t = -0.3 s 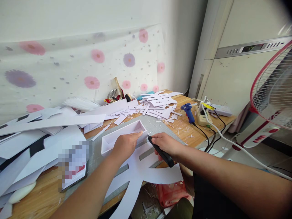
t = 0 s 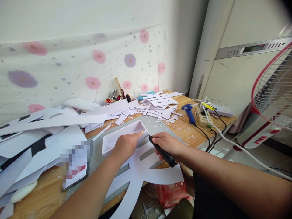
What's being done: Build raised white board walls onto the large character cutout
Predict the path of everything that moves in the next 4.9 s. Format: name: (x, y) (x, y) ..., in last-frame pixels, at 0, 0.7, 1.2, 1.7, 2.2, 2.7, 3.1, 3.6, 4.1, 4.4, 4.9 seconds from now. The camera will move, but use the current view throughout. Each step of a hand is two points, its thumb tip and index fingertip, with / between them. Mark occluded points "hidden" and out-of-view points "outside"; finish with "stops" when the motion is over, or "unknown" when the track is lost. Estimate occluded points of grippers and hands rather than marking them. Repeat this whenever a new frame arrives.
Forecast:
white character cutout with raised walls: (136, 164) (136, 164) (136, 164) (136, 164) (136, 164) (136, 164) (134, 159) (117, 165) (129, 147) (128, 147) (127, 153)
black utility knife: (163, 153) (163, 150) (170, 130) (161, 153) (167, 137) (166, 128) (165, 122) (168, 120) (166, 143) (168, 141) (162, 143)
left hand: (136, 138)/(144, 132) (136, 138)/(144, 133) (136, 138)/(143, 133) (136, 138)/(144, 133) (137, 139)/(144, 133) (134, 136)/(136, 131) (123, 149)/(123, 150) (117, 139)/(117, 142) (132, 134)/(132, 137) (134, 133)/(139, 131) (140, 140)/(147, 141)
right hand: (154, 141)/(152, 145) (153, 137)/(149, 140) (162, 118)/(157, 113) (154, 142)/(148, 142) (159, 121)/(153, 111) (161, 118)/(158, 112) (159, 115)/(158, 108) (165, 121)/(163, 115) (168, 147)/(166, 145) (166, 146)/(168, 143) (162, 148)/(165, 144)

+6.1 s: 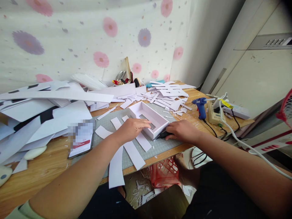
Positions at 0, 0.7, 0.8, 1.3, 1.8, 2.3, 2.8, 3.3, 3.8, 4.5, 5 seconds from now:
white character cutout with raised walls: (130, 135) (130, 135) (129, 133) (132, 129) (132, 129) (133, 125) (132, 125) (132, 124) (131, 125) (133, 132) (134, 137)
black utility knife: (166, 133) (166, 135) (166, 136) (184, 116) (169, 118) (168, 116) (168, 115) (168, 114) (168, 114) (172, 112) (161, 103)
left hand: (145, 126)/(151, 129) (144, 126)/(151, 128) (145, 127)/(151, 127) (155, 144)/(151, 144) (151, 144)/(150, 145) (148, 138)/(147, 139) (147, 138)/(148, 141) (150, 138)/(149, 139) (149, 137)/(149, 141) (157, 150)/(157, 152) (122, 125)/(123, 109)
right hand: (165, 139)/(169, 135) (168, 136)/(173, 134) (168, 136)/(173, 134) (179, 119)/(179, 120) (168, 126)/(167, 121) (168, 123)/(166, 118) (168, 123)/(166, 118) (168, 123)/(166, 118) (168, 122)/(166, 117) (168, 116)/(164, 113) (156, 107)/(155, 104)

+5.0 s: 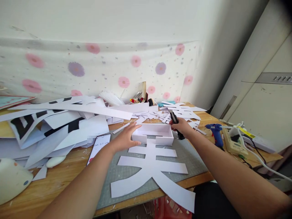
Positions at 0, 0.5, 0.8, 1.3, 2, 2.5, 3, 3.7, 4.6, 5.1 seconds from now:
white character cutout with raised walls: (151, 157) (150, 154) (156, 161) (149, 151) (151, 154) stops
black utility knife: (177, 125) (182, 132) (182, 136) (180, 133) (184, 133) (181, 138) hidden hidden (201, 145) (201, 145)
long white board strip: (75, 107) (75, 107) (75, 107) (75, 107) (75, 107) (86, 109) (125, 114) (122, 117) (64, 100) (94, 213)
left hand: (139, 143)/(140, 126) (135, 142)/(133, 141) (134, 152)/(138, 139) (129, 143)/(128, 137) (115, 116)/(115, 118) (119, 118)/(118, 119) (142, 130)/(143, 129) (124, 118)/(127, 119) (129, 134)/(132, 131) (108, 205)/(108, 189)
right hand: (171, 127)/(170, 124) (176, 129)/(174, 122) (180, 136)/(174, 126) (180, 134)/(174, 126) (182, 133)/(178, 131) (176, 133)/(176, 127) (163, 133)/(159, 125) (171, 143)/(166, 141) (162, 137)/(160, 131) (151, 148)/(146, 142)

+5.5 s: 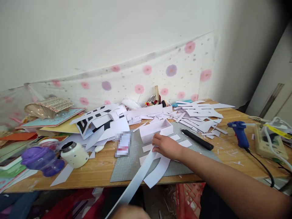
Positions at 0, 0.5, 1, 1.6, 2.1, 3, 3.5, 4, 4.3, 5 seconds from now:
black utility knife: (198, 139) (198, 139) (196, 138) (189, 127) (162, 146) (159, 147) (159, 147) (160, 148) (161, 149) (171, 150)
long white board strip: (135, 184) (139, 183) (135, 171) (136, 172) (134, 176) (133, 177) (132, 178) (131, 177) (131, 177) (130, 174)
right hand: (154, 150)/(154, 147) (148, 161)/(144, 155) (188, 132)/(188, 126) (188, 130)/(185, 126) (160, 147)/(157, 150) (157, 149)/(154, 148) (157, 150)/(158, 153) (159, 151)/(160, 154) (160, 151)/(161, 154) (170, 149)/(171, 151)

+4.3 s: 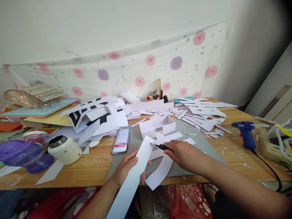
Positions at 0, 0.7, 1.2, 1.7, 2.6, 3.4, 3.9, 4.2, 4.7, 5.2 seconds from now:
black utility knife: (167, 148) (177, 150) (195, 136) (207, 142) (207, 142) (207, 142) (207, 142) (207, 142) (207, 142) (199, 136)
long white board strip: (131, 181) (130, 177) (130, 177) (130, 179) (130, 179) (134, 189) (137, 198) (134, 196) (128, 186) (121, 177)
left hand: (139, 158)/(148, 152) (135, 156)/(145, 153) (137, 156)/(146, 154) (137, 157)/(147, 149) (137, 162)/(147, 151) (144, 152)/(152, 144) (158, 161)/(150, 140) (153, 153)/(152, 143) (156, 139)/(150, 143) (147, 128)/(137, 128)
right hand: (165, 151)/(165, 154) (175, 149)/(175, 150) (192, 134)/(191, 131) (150, 158)/(148, 135) (145, 153)/(143, 137) (154, 159)/(153, 158) (162, 149)/(156, 145) (158, 157)/(154, 155) (157, 146)/(153, 145) (196, 140)/(195, 134)

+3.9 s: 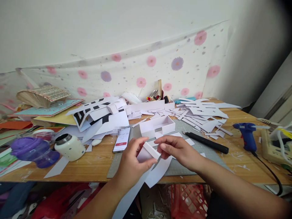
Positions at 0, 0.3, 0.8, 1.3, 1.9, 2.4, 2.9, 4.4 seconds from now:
black utility knife: (207, 142) (207, 142) (207, 142) (197, 137) (178, 164) (167, 160) (169, 158) (178, 166)
long white board strip: (133, 192) (131, 190) (126, 181) (120, 173) (122, 176) (122, 177) (124, 175) (123, 179)
left hand: (155, 159)/(148, 139) (150, 151)/(149, 142) (153, 138)/(148, 142) (145, 128)/(136, 127) (149, 131)/(142, 131) (152, 133)/(143, 131) (153, 134)/(144, 131) (151, 134)/(144, 134)
right hand: (158, 147)/(153, 144) (155, 155)/(151, 153) (154, 145)/(151, 144) (195, 141)/(195, 134) (174, 157)/(169, 155) (161, 155)/(157, 155) (161, 152)/(158, 152) (167, 158)/(163, 158)

